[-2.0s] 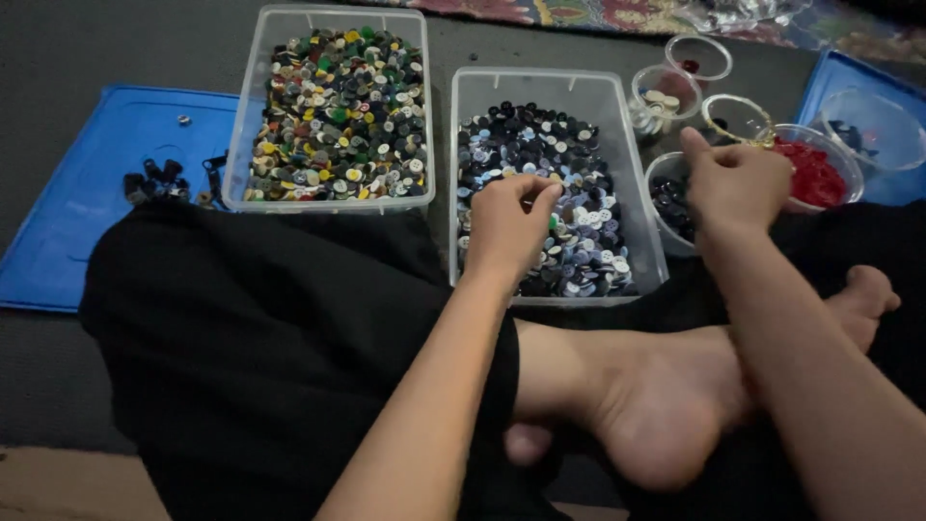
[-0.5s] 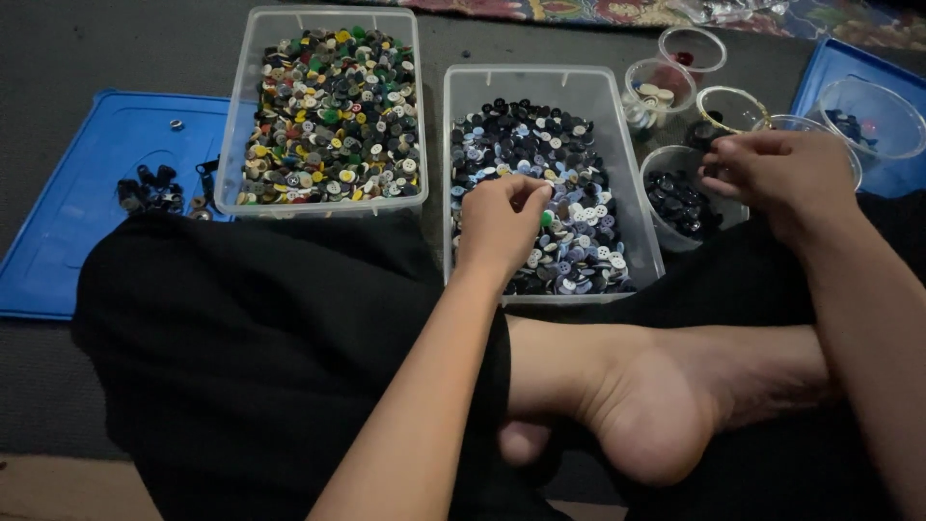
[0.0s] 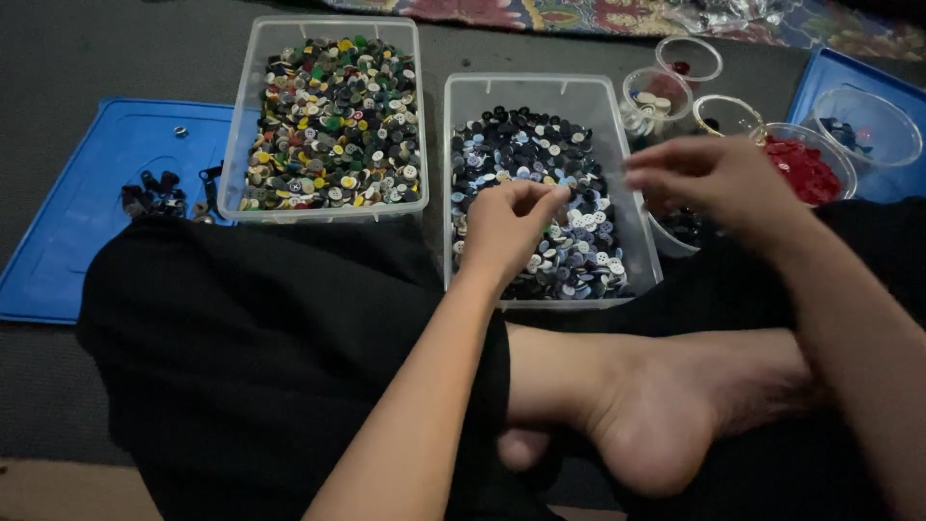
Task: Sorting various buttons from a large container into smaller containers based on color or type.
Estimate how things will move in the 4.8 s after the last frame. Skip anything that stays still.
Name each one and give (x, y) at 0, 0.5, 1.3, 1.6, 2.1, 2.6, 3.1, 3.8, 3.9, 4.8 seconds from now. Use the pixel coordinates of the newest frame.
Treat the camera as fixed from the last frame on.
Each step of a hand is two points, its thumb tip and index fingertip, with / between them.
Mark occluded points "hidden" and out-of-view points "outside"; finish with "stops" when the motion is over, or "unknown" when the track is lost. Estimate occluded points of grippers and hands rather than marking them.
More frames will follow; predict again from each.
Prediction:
left hand: (560, 196)/(563, 205) (523, 210)/(530, 200) (521, 239)/(523, 234) (535, 246)/(523, 233) (525, 249)/(511, 235) (523, 244)/(513, 236) (548, 180)/(534, 178) (551, 181)/(549, 177) (546, 177)/(543, 175) (618, 178)/(616, 191)
right hand: (635, 188)/(626, 167) (712, 170)/(721, 168) (558, 242)/(545, 236) (574, 223)/(565, 215) (559, 255)/(552, 243) (551, 244)/(552, 238) (561, 172)/(553, 170) (555, 169)/(547, 195) (554, 165)/(550, 191) (712, 158)/(720, 191)

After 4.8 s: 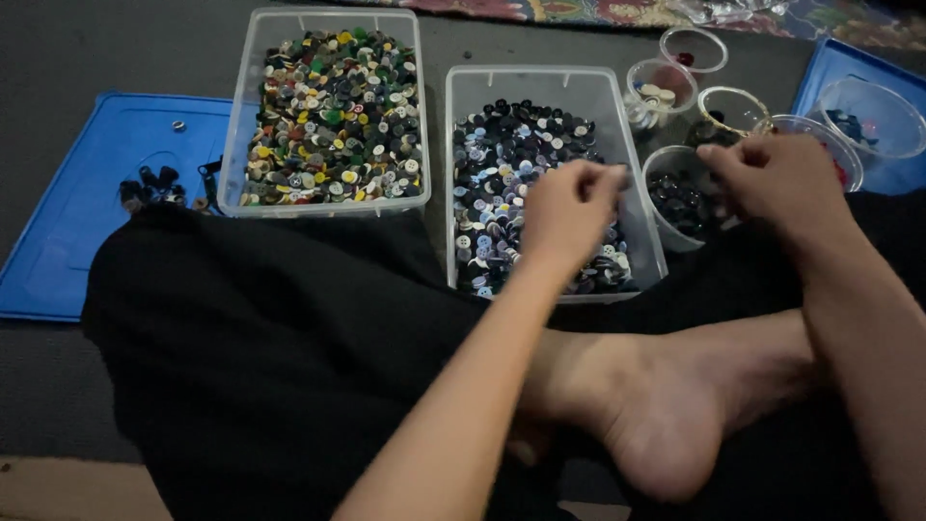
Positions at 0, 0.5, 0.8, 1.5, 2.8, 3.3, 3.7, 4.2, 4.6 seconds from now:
left hand: (618, 177)/(616, 190) (581, 202)/(597, 183) (521, 219)/(533, 210) (506, 230)/(520, 227) (511, 214)/(517, 209) (503, 216)/(512, 197) (512, 215)/(517, 196) (510, 217)/(526, 208) (508, 176)/(524, 177)
right hand: (713, 156)/(722, 190) (712, 185)/(715, 180) (684, 156)/(699, 151) (566, 241)/(567, 223) (571, 206)/(567, 207) (569, 206)/(566, 204) (563, 213)/(561, 207) (567, 201)/(567, 201) (632, 130)/(621, 131)

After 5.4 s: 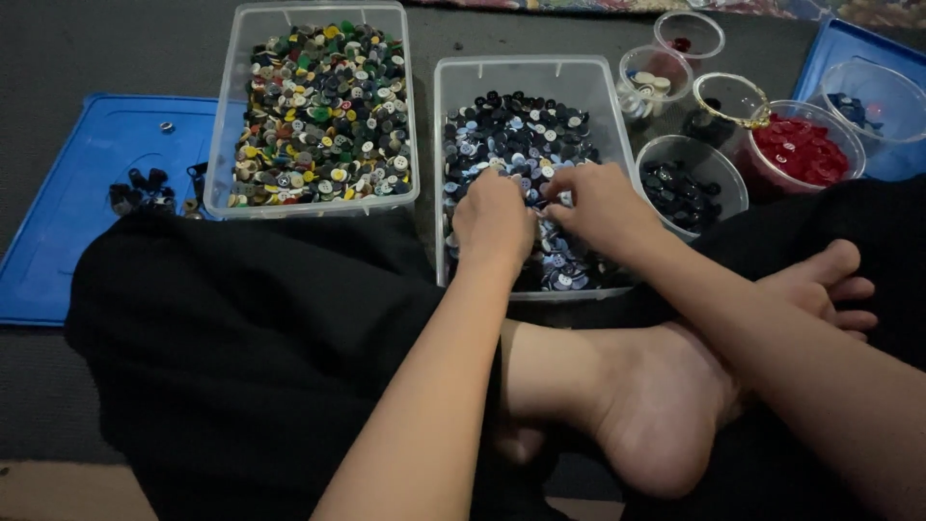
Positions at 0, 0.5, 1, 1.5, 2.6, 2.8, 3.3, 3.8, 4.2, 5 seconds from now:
left hand: (526, 202)/(519, 202) (528, 177)/(522, 185) (531, 150)/(541, 169) (566, 164)/(550, 193) (529, 149)/(585, 185) (522, 152)/(596, 178) (537, 161)/(562, 177) (517, 152)/(504, 120) (554, 196)/(557, 168) (511, 212)/(527, 194)
right hand: (556, 207)/(550, 201) (559, 169)/(563, 163) (569, 146)/(561, 171) (574, 157)/(560, 178) (605, 162)/(603, 135) (563, 212)/(567, 195) (577, 196)/(570, 203) (630, 154)/(623, 132) (589, 168)/(570, 154) (567, 199)/(552, 181)

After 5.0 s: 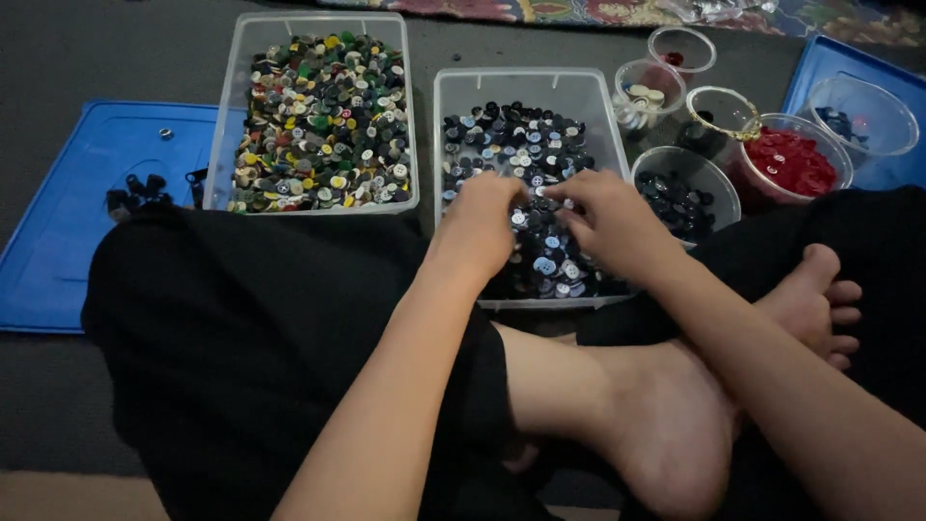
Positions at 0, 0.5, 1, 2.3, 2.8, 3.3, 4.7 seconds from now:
dark green button: hidden (560, 228) (567, 182) hidden hidden hidden hidden
left hand: (506, 227)/(523, 209) (521, 227)/(522, 232) (534, 197)/(536, 210) (534, 229)/(538, 220) (530, 206)/(534, 212) (527, 196)/(535, 197) (562, 183)/(550, 169)
right hand: (561, 215)/(547, 197) (554, 205)/(549, 209) (580, 175)/(568, 176) (662, 168)/(696, 162) (575, 244)/(564, 230) (568, 239)/(558, 232) (585, 177)/(581, 163)

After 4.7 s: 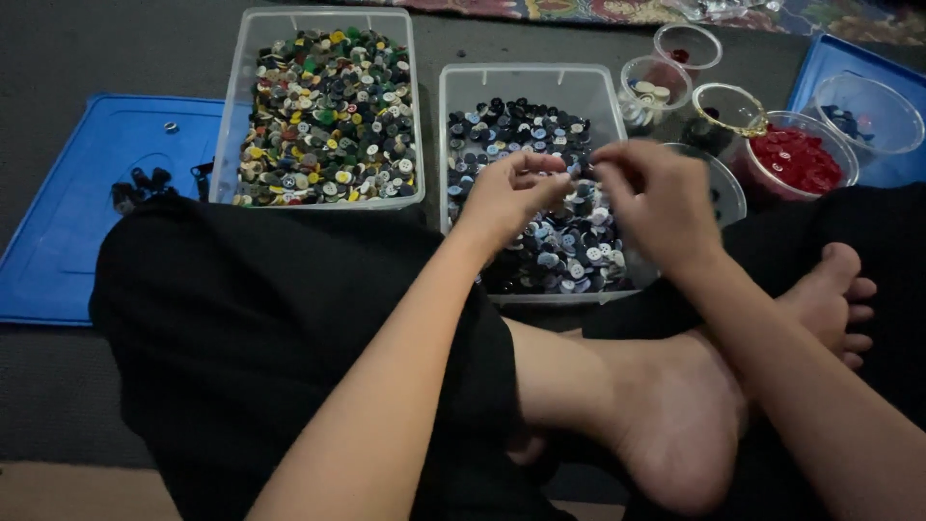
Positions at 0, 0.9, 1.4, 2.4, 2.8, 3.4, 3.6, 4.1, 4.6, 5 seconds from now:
dark button: hidden hidden hidden hidden hidden hidden hidden (589, 158) (564, 184) hidden
left hand: (573, 179)/(561, 166) (545, 205)/(540, 208) (545, 186)/(545, 193) (571, 203)/(571, 183) (553, 254)/(556, 234) (537, 215)/(534, 217) (536, 209)/(534, 214) (547, 182)/(549, 187) (553, 185)/(555, 184) (512, 184)/(526, 175)
right hand: (597, 173)/(594, 159) (571, 266)/(576, 253) (573, 252)/(568, 248) (577, 206)/(574, 175) (683, 150)/(702, 156) (579, 223)/(564, 206) (578, 218)/(573, 210) (602, 167)/(591, 157) (579, 198)/(572, 178) (696, 153)/(693, 149)

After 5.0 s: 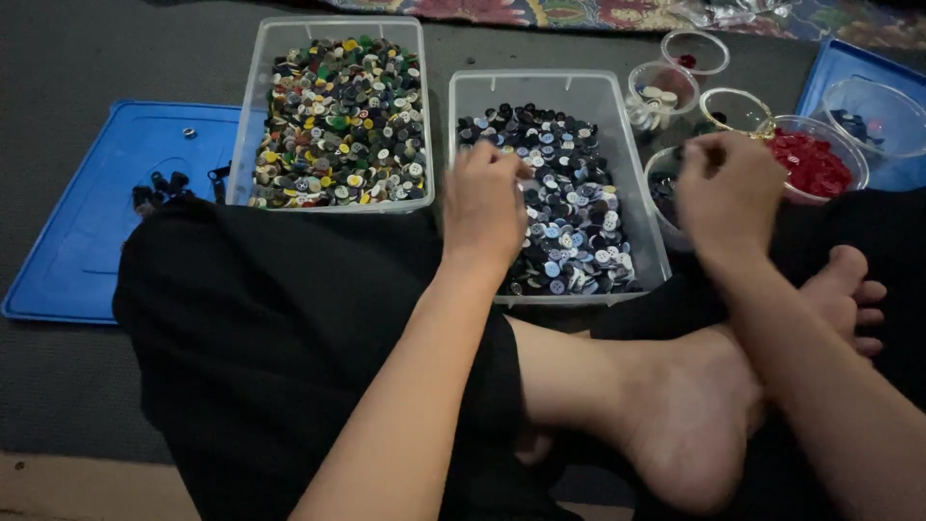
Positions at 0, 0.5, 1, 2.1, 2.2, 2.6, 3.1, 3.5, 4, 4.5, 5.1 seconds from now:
left hand: (512, 188)/(526, 178) (532, 222)/(519, 218) (505, 202)/(501, 204) (545, 170)/(525, 155) (552, 180)/(533, 157) (571, 194)/(570, 178) (631, 194)/(651, 168) (516, 222)/(530, 218) (569, 247)/(570, 236) (578, 246)/(577, 246) (580, 198)/(574, 212)
right hand: (693, 155)/(691, 151) (682, 175)/(700, 153) (555, 182)/(542, 169) (589, 189)/(587, 176) (579, 190)/(575, 179) (690, 162)/(687, 155) (726, 163)/(741, 185) (669, 186)/(670, 156) (608, 254)/(603, 243) (609, 223)/(603, 219) (699, 167)/(704, 168)

